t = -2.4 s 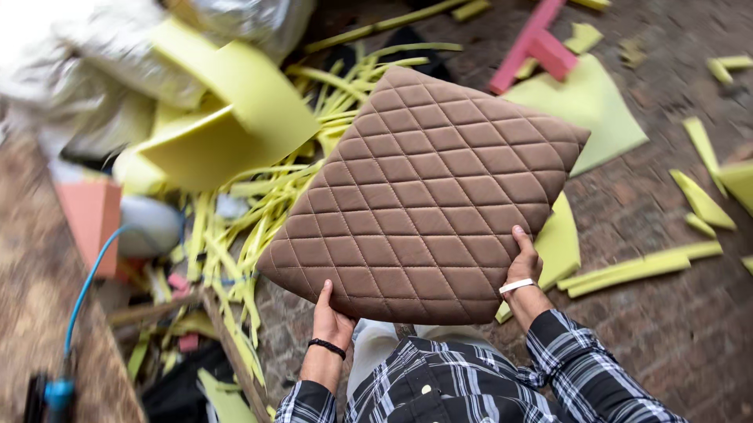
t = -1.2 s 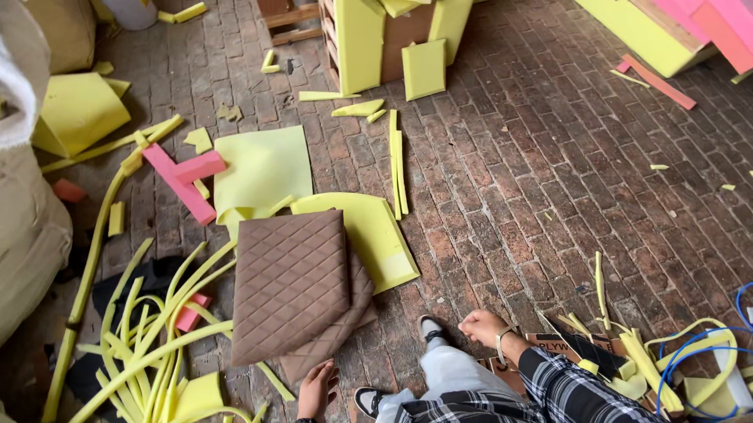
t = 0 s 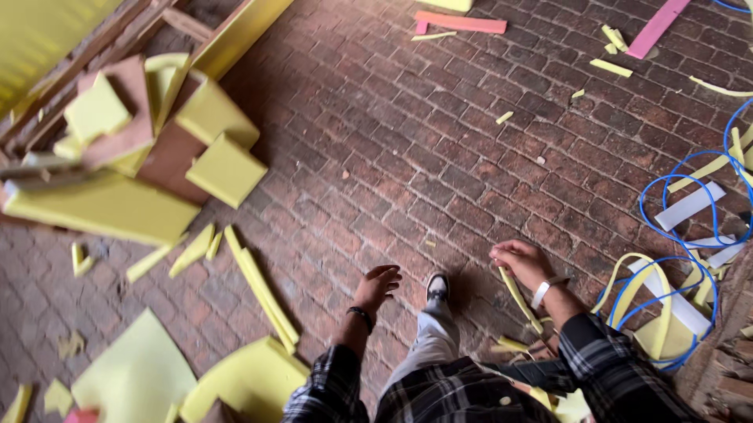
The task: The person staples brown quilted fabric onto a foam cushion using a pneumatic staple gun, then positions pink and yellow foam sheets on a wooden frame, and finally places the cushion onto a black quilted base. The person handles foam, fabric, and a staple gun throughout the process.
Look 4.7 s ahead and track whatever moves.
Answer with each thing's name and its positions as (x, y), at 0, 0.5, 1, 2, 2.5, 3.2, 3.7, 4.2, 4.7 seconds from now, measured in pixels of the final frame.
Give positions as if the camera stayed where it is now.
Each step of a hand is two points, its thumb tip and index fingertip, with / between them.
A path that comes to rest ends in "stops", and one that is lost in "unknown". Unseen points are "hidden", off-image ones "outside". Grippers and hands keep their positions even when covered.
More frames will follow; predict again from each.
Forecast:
left hand: (391, 272)/(395, 270) (435, 166)/(436, 167) (511, 77)/(510, 83) (567, 2)/(560, 14) outside/(550, 16) outside/(544, 10) outside outside outside
right hand: (495, 251)/(493, 252) (531, 182)/(528, 186) (598, 47)/(591, 57) outside outside outside outside outside outside

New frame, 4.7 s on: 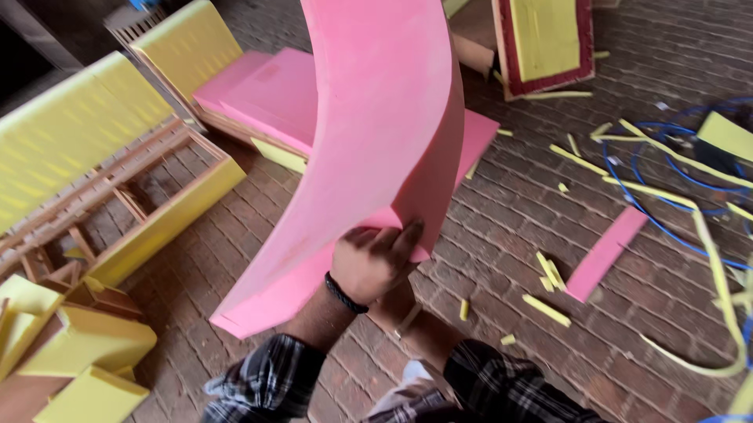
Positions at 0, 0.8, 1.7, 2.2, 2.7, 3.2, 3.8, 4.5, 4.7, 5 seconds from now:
large pink foam sheet: (371, 141) (417, 237) (413, 291) (378, 324) (398, 307) (446, 306) outside hidden hidden hidden
left hand: (418, 254)/(419, 222) (407, 341)/(415, 321) (349, 420)/(337, 397) (279, 353)/(273, 329) (286, 283)/(292, 290) (292, 273)/(292, 284) (355, 320)/(353, 337) outside outside outside
right hand: (353, 281)/(358, 254) (363, 299)/(375, 279) (403, 346)/(365, 336) (464, 394)/(441, 414) (492, 398)/(470, 418) outside outside unknown

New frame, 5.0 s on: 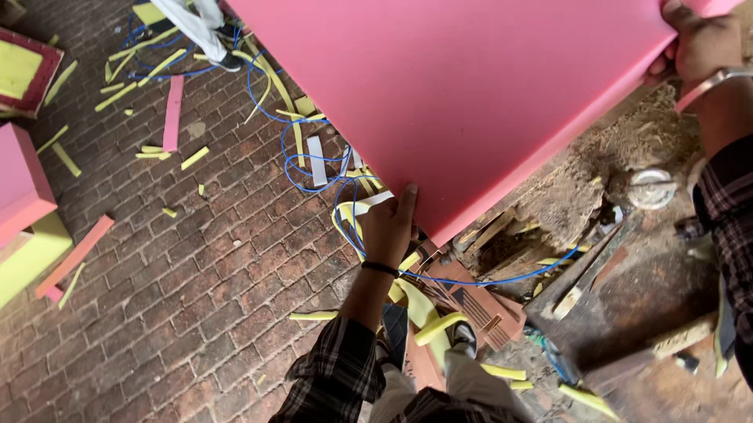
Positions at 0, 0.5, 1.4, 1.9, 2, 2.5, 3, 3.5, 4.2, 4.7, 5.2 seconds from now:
large pink foam sheet: (453, 73) (466, 81) (466, 84) (458, 87) (461, 87) (465, 90) (454, 13) (405, 1) outside outside outside
left hand: (413, 186)/(414, 224) (406, 181)/(403, 209) (410, 184)/(404, 211) (405, 181)/(400, 209) (407, 181)/(404, 208) (412, 185)/(407, 209) (501, 160)/(477, 113) (512, 130)/(521, 89) (527, 82)/(537, 33) (531, 82)/(543, 34) (560, 51)/outside
right hand: (671, 12)/(653, 33) (626, 36)/(607, 49) (616, 43)/(598, 69) (604, 43)/(587, 70) (604, 42)/(589, 69) (603, 57)/(588, 79) (577, 42)/(577, 74) (547, 51)/(537, 64) (539, 37)/(531, 62) outside outside

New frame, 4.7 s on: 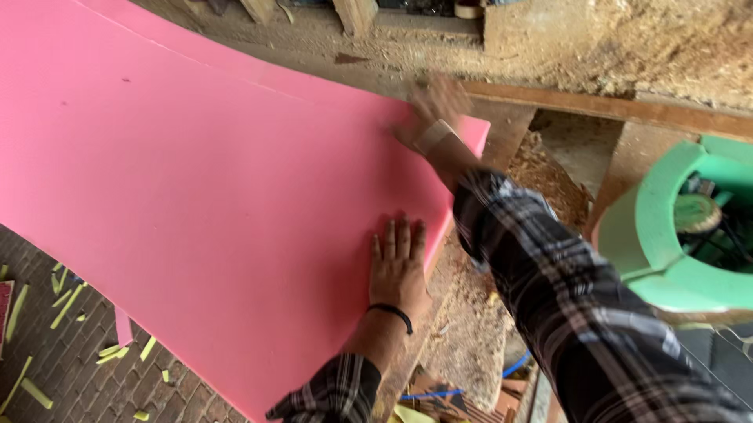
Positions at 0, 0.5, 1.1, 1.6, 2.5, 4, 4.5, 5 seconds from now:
large pink foam sheet: (200, 188) (185, 156) (256, 202) stops
left hand: (416, 287)/(419, 223) (438, 264)/(429, 201) outside/(305, 414) (340, 408)/(343, 362) (295, 401)/(302, 351) (256, 341)/(250, 303) (207, 370)/(215, 330) (163, 365)/(156, 322)
right hand: (380, 122)/(411, 81) (392, 175)/(403, 134) outside/(351, 402) outside outside/(333, 417) (249, 353)/(265, 306) (222, 369)/(241, 324) outside/(152, 354)

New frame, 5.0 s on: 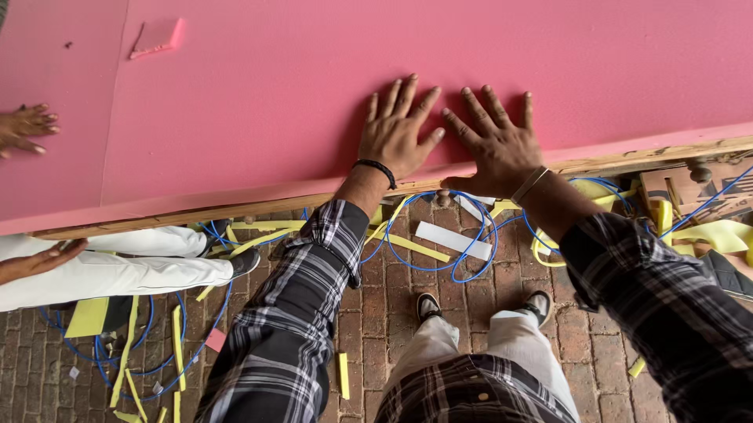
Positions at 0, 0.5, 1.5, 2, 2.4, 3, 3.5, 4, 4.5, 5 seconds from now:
left hand: (441, 132)/(435, 88) (455, 152)/(452, 99) (425, 128)/(404, 86) (230, 133)/(222, 104) (226, 89)/(206, 52) (241, 118)/(232, 73) (243, 135)/(234, 88) (281, 119)/(268, 75) (308, 132)/(305, 75) (218, 20)/outside
right hand: (443, 187)/(442, 111) (456, 193)/(461, 116) (426, 125)/(415, 77) (259, 136)/(256, 91) (245, 85)/(247, 38) (258, 88)/(262, 55) (290, 78)/(293, 40) (339, 74)/(352, 30) (308, 80)/(331, 40) (224, 15)/outside

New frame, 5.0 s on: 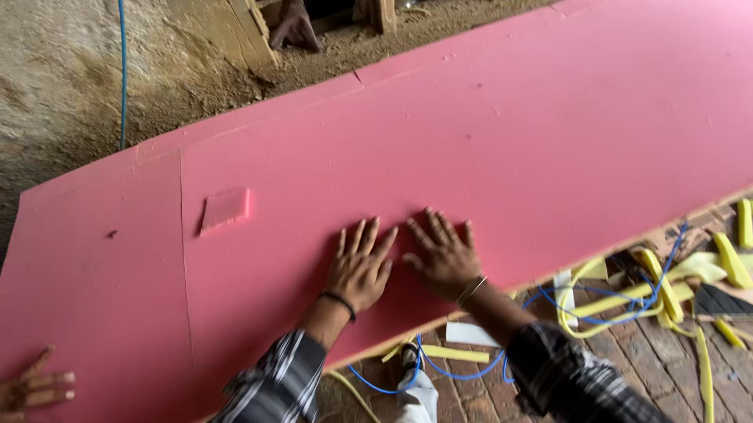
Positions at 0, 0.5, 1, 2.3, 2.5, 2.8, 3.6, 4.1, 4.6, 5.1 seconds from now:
left hand: (387, 265)/(390, 228) (327, 118)/(321, 92) (321, 92)/(316, 72) (379, 97)/(363, 77) (409, 97)/(390, 76) (415, 108)/(385, 90) (486, 122)/(452, 102) (523, 124)/(500, 93) (665, 297)/(642, 238) (653, 345)/(643, 293)
right hand: (402, 259)/(411, 221) (334, 124)/(342, 97) (318, 88)/(332, 67) (426, 85)/(432, 61) (402, 99)/(403, 75) (474, 84)/(482, 58) (547, 72)/(548, 53) (610, 165)/(621, 133) (654, 248)/(678, 216) outside

